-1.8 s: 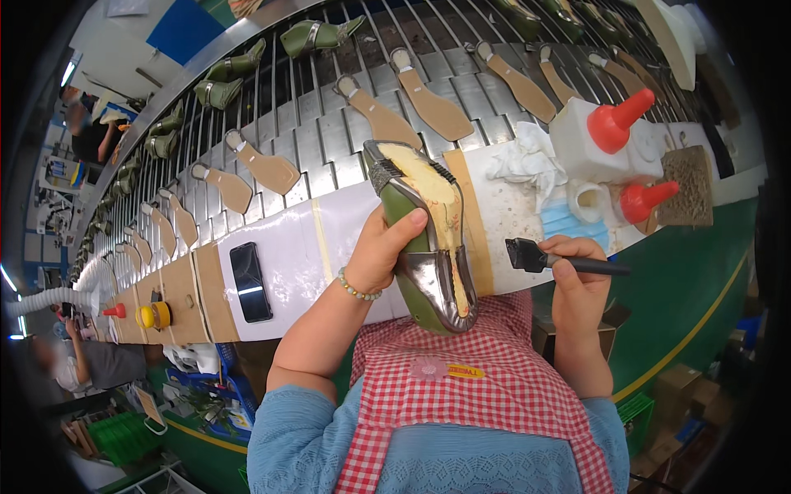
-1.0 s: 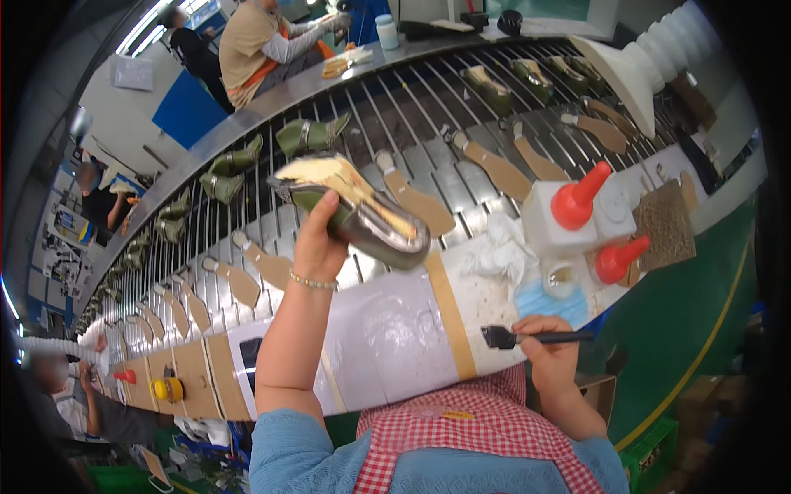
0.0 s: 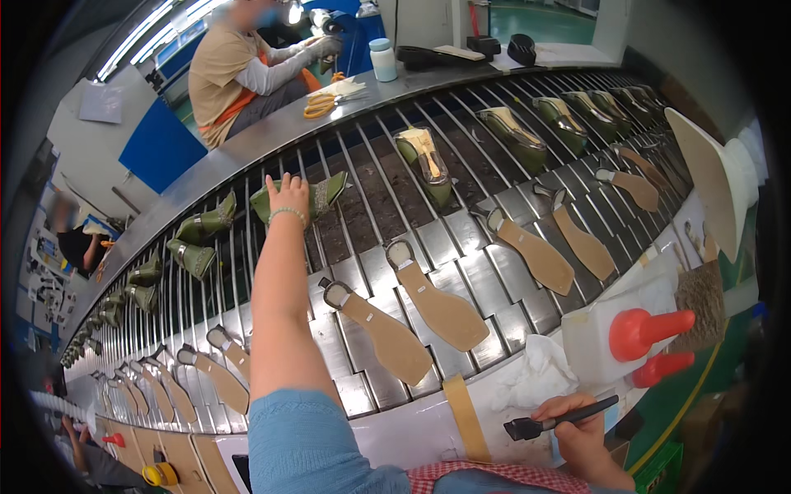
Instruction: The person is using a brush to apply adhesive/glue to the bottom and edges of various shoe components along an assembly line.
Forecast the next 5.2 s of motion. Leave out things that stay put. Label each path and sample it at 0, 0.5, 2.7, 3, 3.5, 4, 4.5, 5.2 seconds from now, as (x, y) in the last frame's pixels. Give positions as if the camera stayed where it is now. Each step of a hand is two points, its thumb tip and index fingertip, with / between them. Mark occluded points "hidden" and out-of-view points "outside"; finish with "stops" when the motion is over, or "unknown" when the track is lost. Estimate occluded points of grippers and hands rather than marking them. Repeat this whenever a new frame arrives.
black glue brush: (560, 419) (625, 429) outside outside outside outside outside (597, 492)
green shoe upper on last: (299, 199) (237, 250) outside outside outside outside outside outside
left hand: (298, 202)/(301, 177) (263, 256)/(245, 236) outside/(432, 485) outside/(431, 490) outside/(420, 480) outside/(433, 487) outside outside
right hand: (562, 428)/(558, 412) (608, 437)/(619, 425) outside outside outside outside outside outside/(586, 489)

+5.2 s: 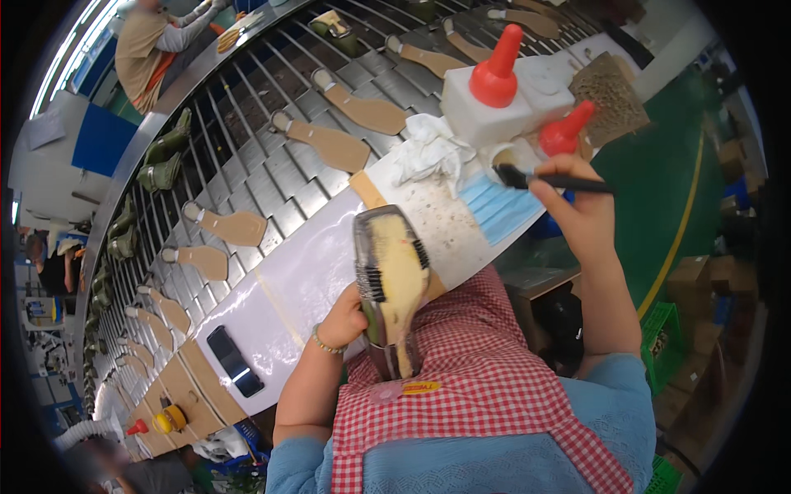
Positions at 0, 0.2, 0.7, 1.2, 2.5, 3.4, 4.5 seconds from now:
black glue brush: (552, 180) (535, 159) (526, 162) (533, 166) (454, 347) (450, 374) (422, 276)
green shoe upper on last: (391, 287) (366, 284) (354, 283) (338, 284) (391, 299) (390, 306) (340, 332)
left hand: (361, 310)/(396, 275) (320, 303)/(364, 260) (303, 298)/(356, 255) (277, 289)/(349, 244) (337, 278)/(406, 273) (338, 285)/(406, 274) (355, 321)/(321, 315)
right hand: (532, 195)/(539, 181) (529, 166)/(536, 154) (522, 170)/(526, 158) (540, 158)/(533, 168) (431, 361)/(435, 346) (429, 391)/(429, 376) (406, 283)/(408, 272)

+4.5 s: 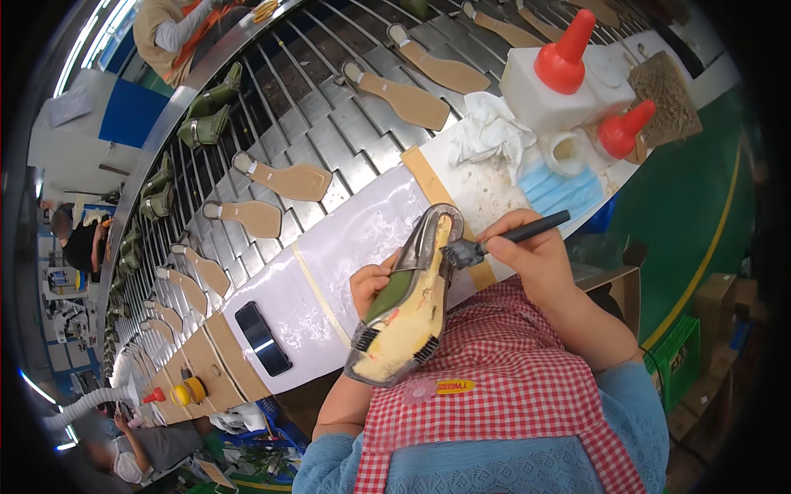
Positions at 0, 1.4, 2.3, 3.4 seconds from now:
black glue brush: (507, 238) (493, 262) (495, 269) (542, 242)
green shoe upper on last: (405, 299) (409, 307) (410, 310) (294, 161)
left hand: (421, 288)/(387, 279) (418, 298)/(388, 292) (413, 300)/(392, 294) (242, 151)/(303, 119)
right hand: (490, 244)/(492, 234) (470, 264)/(480, 254) (469, 271)/(478, 263) (532, 250)/(530, 238)

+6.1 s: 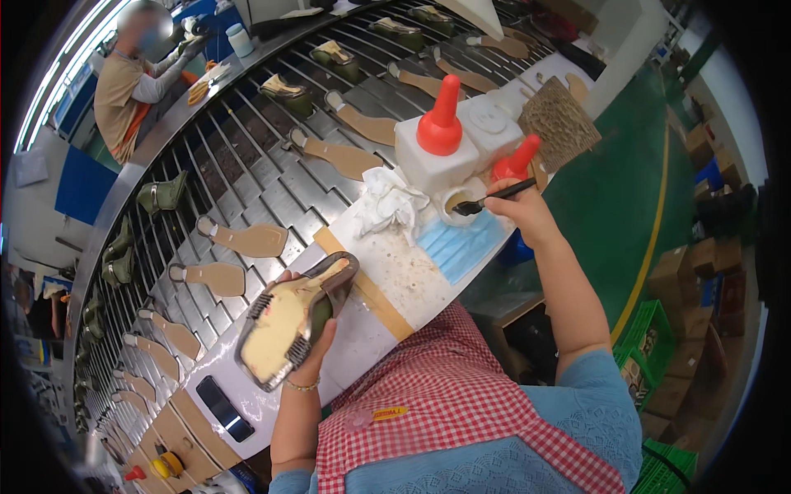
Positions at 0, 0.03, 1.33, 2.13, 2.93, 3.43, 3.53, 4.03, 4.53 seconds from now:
black glue brush: (494, 196) (495, 197) (427, 366) (419, 304) (405, 344) (421, 341) (458, 268) (466, 215) (489, 215)
green shoe upper on last: (297, 319) (297, 324) (369, 349) (306, 338) (352, 362) (356, 360) (348, 360) (325, 361) (313, 359)
left hand: (331, 322)/(279, 281) (337, 326)/(280, 283) (389, 345)/(341, 320) (303, 354)/(316, 311) (359, 391)/(367, 349) (357, 392)/(365, 343) (345, 396)/(355, 345) (317, 383)/(326, 341) (302, 379)/(314, 334)
right hand: (488, 204)/(489, 196) (491, 202)/(491, 195) (408, 378)/(409, 363) (430, 300)/(416, 287) (387, 362)/(385, 347) (410, 353)/(411, 336) (444, 282)/(449, 268) (461, 225)/(466, 211) (483, 217)/(484, 209)

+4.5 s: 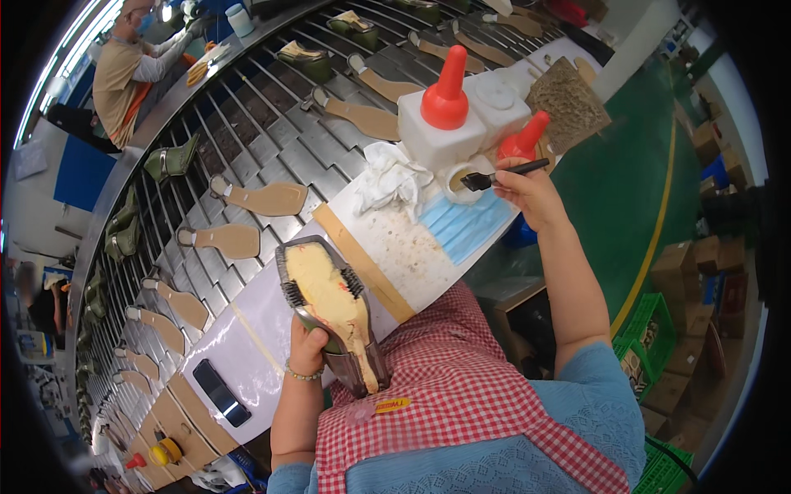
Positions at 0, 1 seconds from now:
black glue brush: (504, 173) (436, 337)
green shoe upper on last: (332, 314) (354, 317)
left hand: (322, 334)/(331, 291) (333, 302)/(350, 278)
right hand: (499, 174)/(499, 168) (422, 359)/(415, 344)

